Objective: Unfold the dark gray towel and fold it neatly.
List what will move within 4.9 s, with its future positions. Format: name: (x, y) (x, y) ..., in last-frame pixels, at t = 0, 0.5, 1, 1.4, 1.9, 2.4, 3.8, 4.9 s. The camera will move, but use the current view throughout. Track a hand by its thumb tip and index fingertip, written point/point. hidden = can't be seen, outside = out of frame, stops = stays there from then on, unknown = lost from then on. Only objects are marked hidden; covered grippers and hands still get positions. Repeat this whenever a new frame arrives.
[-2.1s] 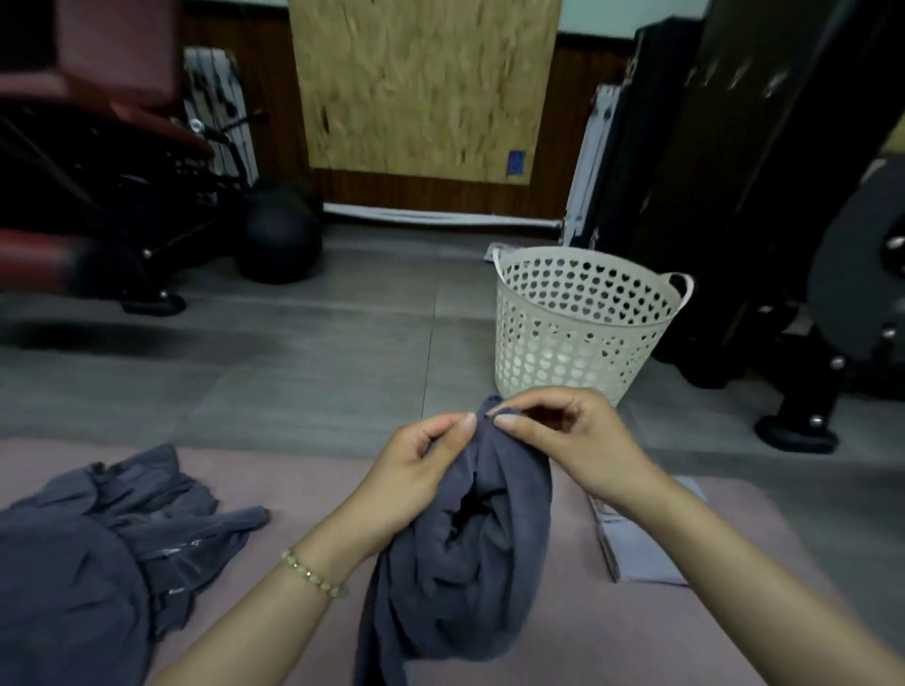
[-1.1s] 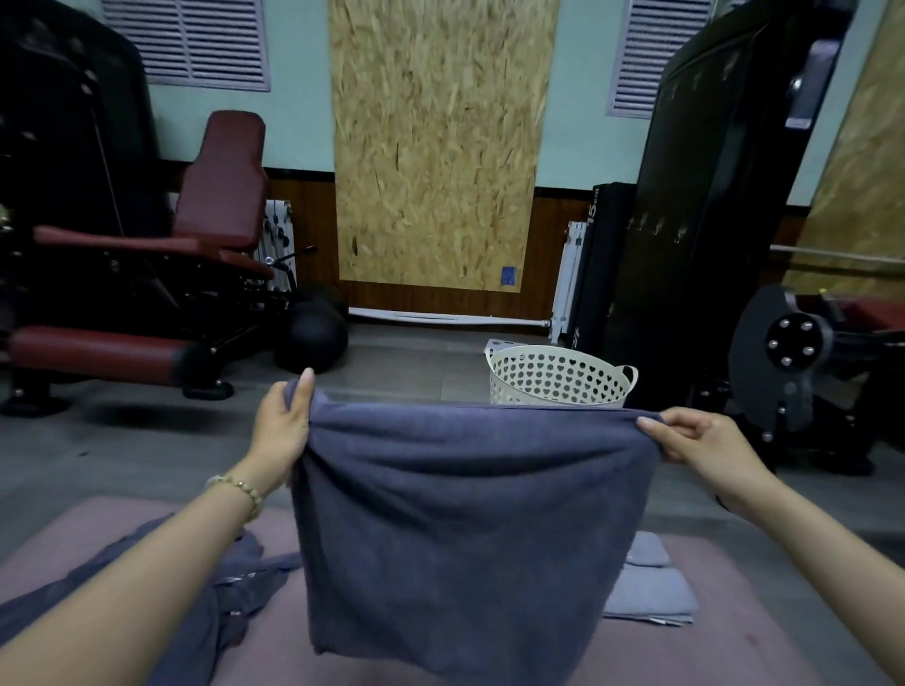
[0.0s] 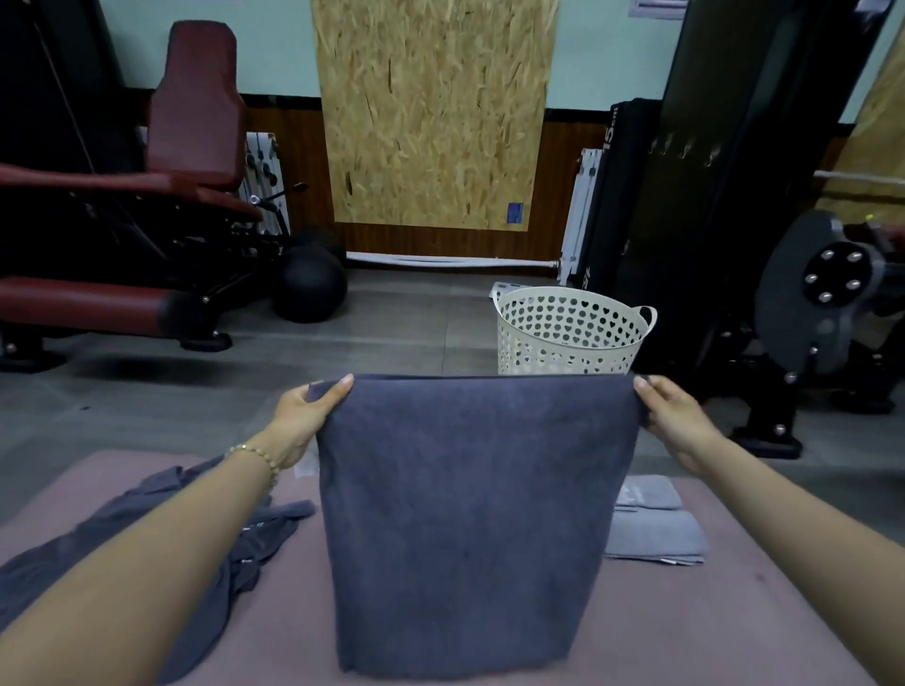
dark gray towel: (467, 521) (480, 477) (460, 595) (457, 600) (450, 600) (456, 593) (462, 581) (461, 565)
left hand: (354, 377)/(349, 388) (372, 440)/(369, 451) (377, 582)/(368, 586) (402, 525)/(399, 526) (402, 511)/(399, 522) (386, 497)/(393, 509) (394, 570)/(395, 572) (387, 563)/(384, 574)
right hand: (633, 382)/(627, 389) (599, 456)/(592, 464) (555, 595)/(557, 601) (517, 539)/(519, 542) (489, 535)/(490, 552) (527, 515)/(519, 531) (534, 592)/(527, 594) (537, 589)/(544, 600)

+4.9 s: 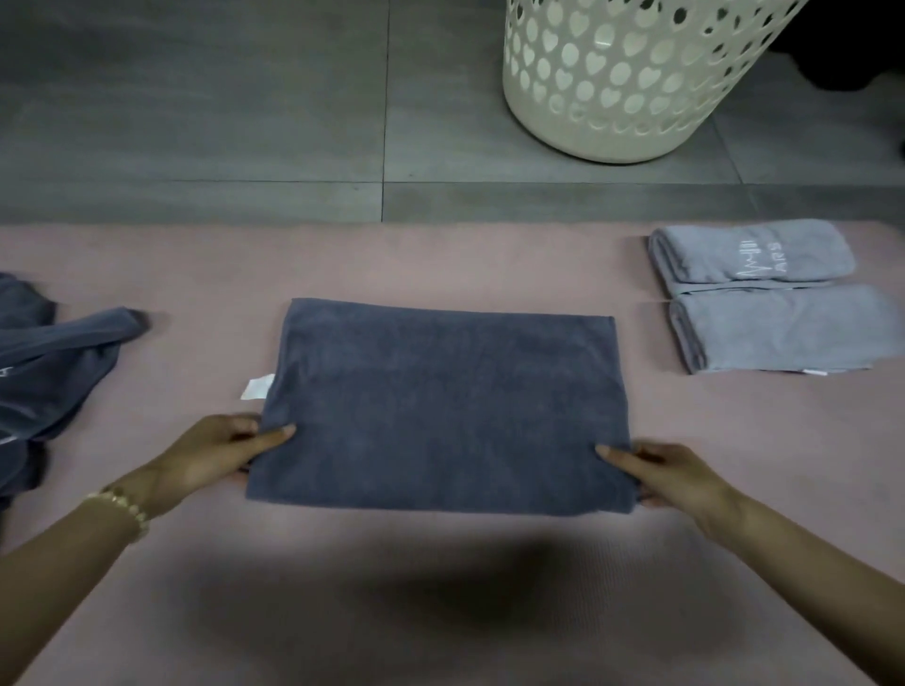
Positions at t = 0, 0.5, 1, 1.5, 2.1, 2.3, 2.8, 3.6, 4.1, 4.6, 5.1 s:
dark gray towel: (447, 410) (454, 426) (451, 425) (450, 424) (524, 438) (521, 438) (549, 437) (547, 442) (551, 439) (544, 441) (564, 388)
left hand: (298, 425)/(296, 443) (273, 457)/(252, 454) (323, 432)/(281, 391) (317, 425)/(285, 432) (527, 421)/(537, 386) (502, 427)/(479, 366) (565, 382)/(543, 330) (557, 369)/(531, 334) (555, 370)/(532, 338) (559, 364)/(528, 327) (583, 336)/(593, 310)
right hand: (594, 448)/(601, 459) (611, 473)/(634, 464) (549, 438)/(567, 388) (572, 436)/(592, 382) (593, 374)/(536, 406) (534, 398)/(538, 406) (630, 372)/(623, 404) (603, 339)/(618, 340) (621, 336)/(620, 344) (613, 380)/(633, 378) (626, 396)/(577, 422)

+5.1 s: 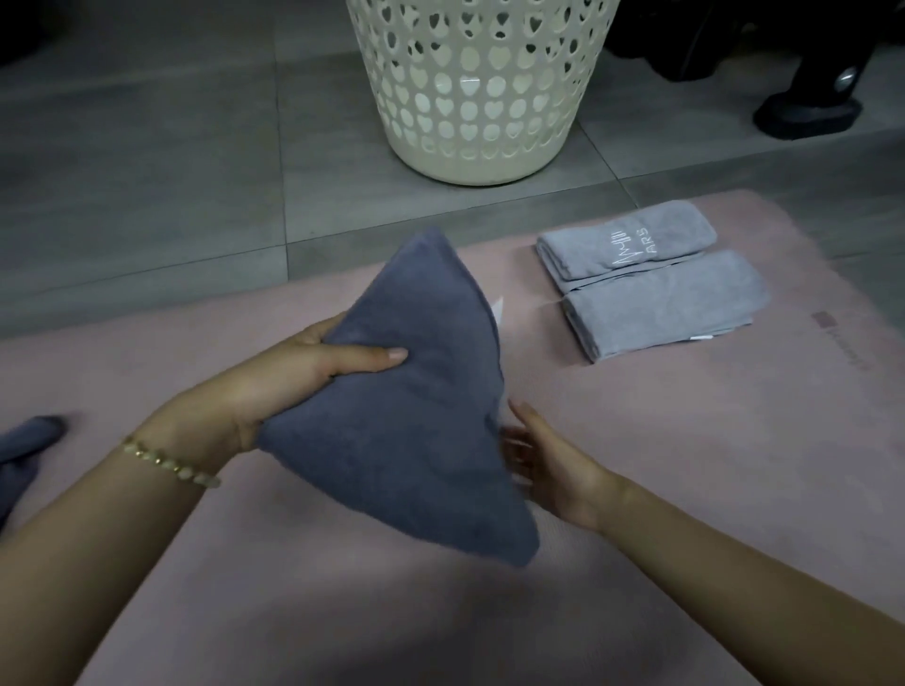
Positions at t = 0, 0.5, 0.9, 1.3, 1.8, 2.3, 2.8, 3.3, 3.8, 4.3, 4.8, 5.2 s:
dark gray towel: (421, 407) (399, 506) (396, 503) (396, 503) (377, 533) (386, 494) (371, 495) (386, 510) (397, 477) (610, 468) (717, 382) (715, 391)
left hand: (404, 360)/(424, 334) (298, 508)/(250, 457) (402, 615)/(368, 526) (382, 599)/(384, 517) (333, 551)/(327, 563) (289, 467)/(305, 494) (294, 458)/(294, 505) (273, 470)/(259, 507) (409, 458)/(378, 430) (623, 431)/(626, 402) (660, 383)/(621, 382) (661, 399)/(623, 393)
right hand: (506, 399)/(477, 432) (482, 460)/(484, 441) (406, 604)/(402, 530) (468, 585)/(454, 501) (449, 527)/(455, 530) (460, 429)/(469, 443) (381, 438)/(403, 403) (335, 479)/(367, 463) (389, 407)/(419, 409) (632, 351)/(604, 357) (795, 346)/(786, 365) (782, 359)/(801, 377)

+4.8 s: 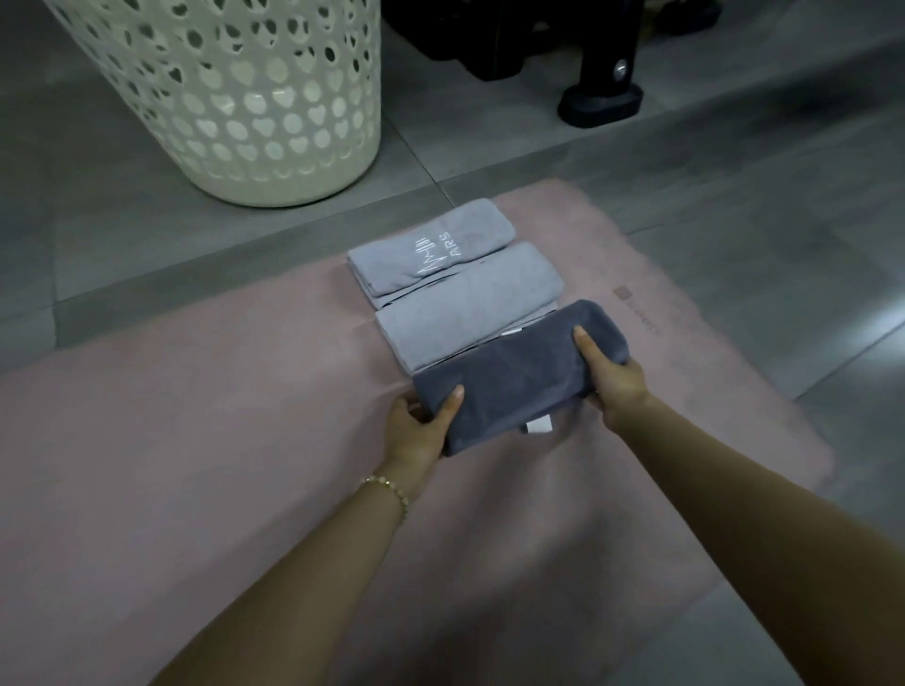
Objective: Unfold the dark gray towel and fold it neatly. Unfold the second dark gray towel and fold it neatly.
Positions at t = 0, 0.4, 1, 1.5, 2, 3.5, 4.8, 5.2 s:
left hand: (463, 389)/(438, 392) (472, 403)/(441, 403) (18, 653)/outside outside outside unknown
right hand: (577, 329)/(584, 345) (576, 342)/(602, 352) (182, 461)/(193, 398) outside outside unknown

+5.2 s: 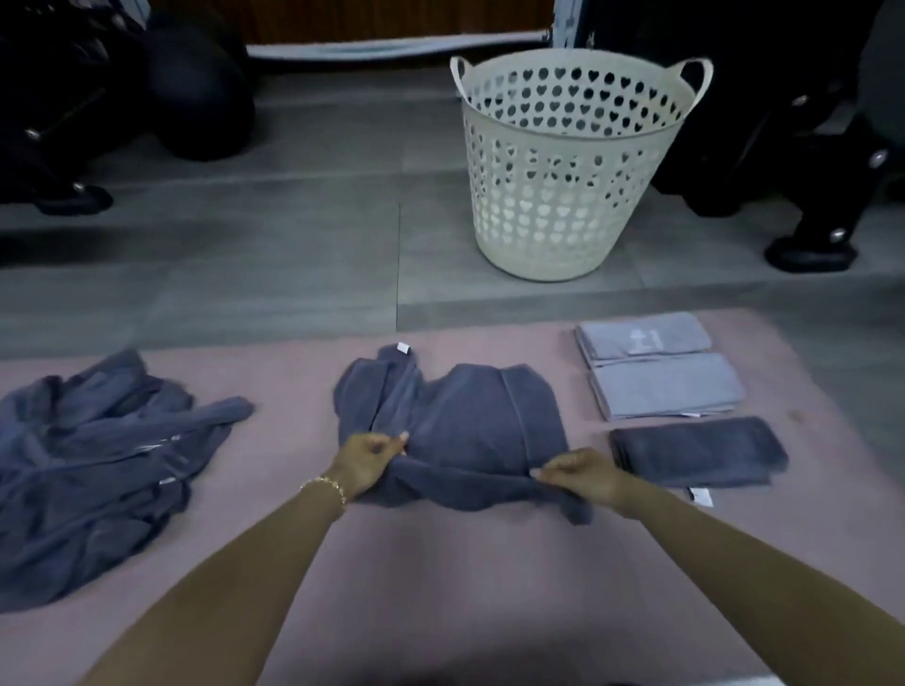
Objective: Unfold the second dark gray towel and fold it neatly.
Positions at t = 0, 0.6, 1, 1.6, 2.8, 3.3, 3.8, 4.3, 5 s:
dark gray towel: (452, 431) (480, 461) (509, 438) (631, 429) (580, 443) (546, 450) (505, 478) (466, 489) (399, 529)
left hand: (403, 441)/(402, 464) (522, 380)/(511, 364) (567, 353)/(567, 360) (623, 292)/(631, 299) (381, 441)/(380, 437) (349, 418)/(369, 420) (286, 450)/(287, 454) (191, 476)/(220, 480) (256, 486)/(259, 503)
right hand: (533, 476)/(547, 490) (561, 463)/(565, 460) (562, 416)/(572, 405) (720, 488)/(689, 485) (471, 407)/(495, 401) (477, 370)/(465, 377) (418, 453)/(416, 459) (366, 461)/(371, 491) (313, 483)/(330, 489)

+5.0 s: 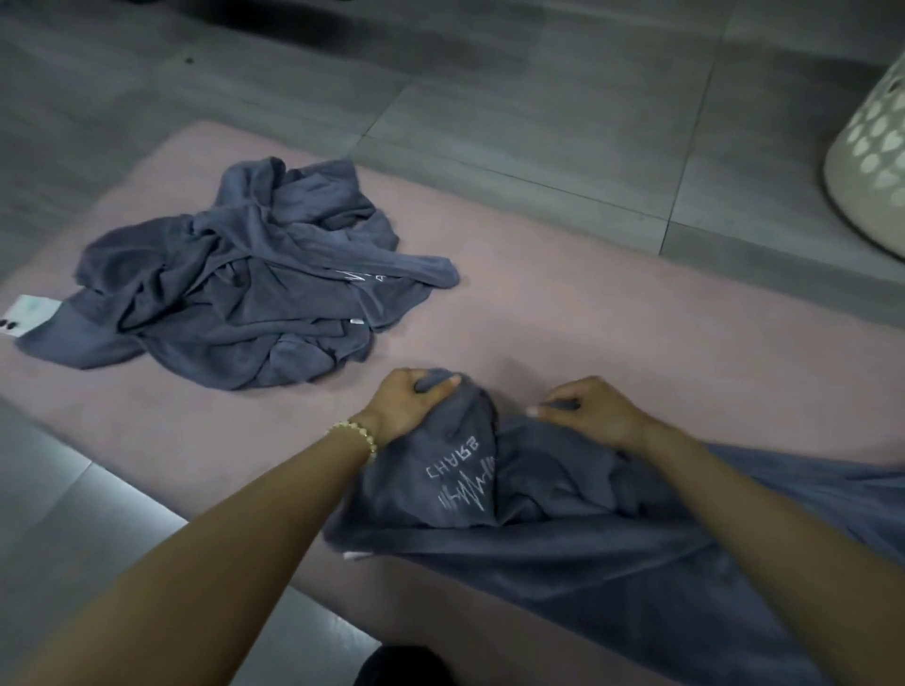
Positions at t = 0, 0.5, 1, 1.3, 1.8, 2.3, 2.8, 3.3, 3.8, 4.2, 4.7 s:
dark gray towel: (665, 552) (614, 455) (650, 463) (651, 473) (633, 456) (706, 501) outside (891, 590) outside outside (861, 546)
left hand: (456, 377)/(449, 397) (379, 311)/(369, 317) (380, 409)/(377, 443) (400, 423)/(405, 471) (366, 374)/(389, 384) (454, 342)/(466, 376) outside outside outside (850, 363)/(874, 400) (872, 381)/(809, 439)
right hand: (528, 410)/(543, 426) (596, 283)/(599, 270) (471, 499)/(492, 495) (475, 491)/(485, 501) (465, 491)/(471, 498) (595, 479)/(590, 474) outside outside outside outside (842, 358)/(844, 367)

